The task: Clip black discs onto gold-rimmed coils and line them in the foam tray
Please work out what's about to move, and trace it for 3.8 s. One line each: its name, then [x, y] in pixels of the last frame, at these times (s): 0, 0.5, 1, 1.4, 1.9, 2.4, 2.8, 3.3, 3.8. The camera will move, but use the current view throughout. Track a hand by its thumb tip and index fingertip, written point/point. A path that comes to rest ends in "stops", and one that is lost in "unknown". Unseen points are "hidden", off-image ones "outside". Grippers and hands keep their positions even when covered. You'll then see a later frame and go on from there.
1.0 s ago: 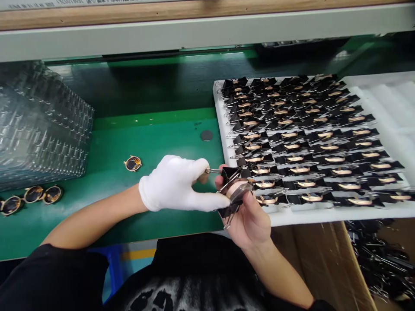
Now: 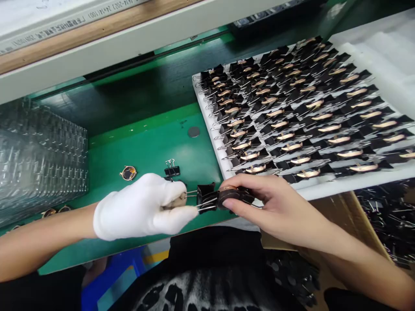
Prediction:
gold-rimmed coil with black discs: [234, 197] [231, 203] [235, 186] [236, 189] [249, 206] [266, 195] [268, 196] [266, 195] [268, 198]
black binder clip: [207, 197] [208, 210] [211, 186] [217, 186] [233, 202] [259, 199] [261, 201] [257, 200] [260, 203]
left hand: [187, 205]/[163, 209] [191, 219]/[165, 221] [210, 177]/[189, 200] [222, 200]/[204, 201] [242, 214]/[232, 203] [262, 203]/[243, 198] [259, 207]/[246, 194] [254, 206]/[240, 197] [251, 209]/[246, 199]
right hand: [224, 200]/[219, 197] [222, 211]/[213, 209] [228, 207]/[221, 191] [229, 199]/[230, 200] [262, 223]/[253, 203] [286, 192]/[295, 182] [295, 194]/[298, 198] [294, 193]/[300, 189] [293, 192]/[294, 184]

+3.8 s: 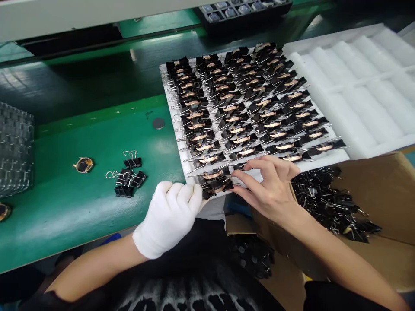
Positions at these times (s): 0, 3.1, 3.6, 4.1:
gold-rimmed coil with black discs: [217, 187] [207, 187] [207, 187] hidden
white foam tray of clipped coils: [245, 114] [245, 114] [245, 114] [253, 103]

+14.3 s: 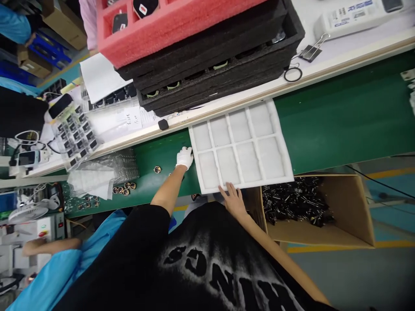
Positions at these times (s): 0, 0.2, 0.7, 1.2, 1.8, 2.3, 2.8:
left hand: [193, 156]/[190, 151] [186, 160]/[185, 154] [181, 175]/[175, 163] [208, 221]/[214, 213] [245, 214]/[246, 210] [244, 210]/[244, 205] [254, 220]/[253, 218]
right hand: [227, 200]/[219, 187] [222, 199]/[214, 186] [220, 225]/[224, 223] [208, 258]/[209, 257] [247, 225]/[248, 226] [244, 214]/[244, 214] unknown

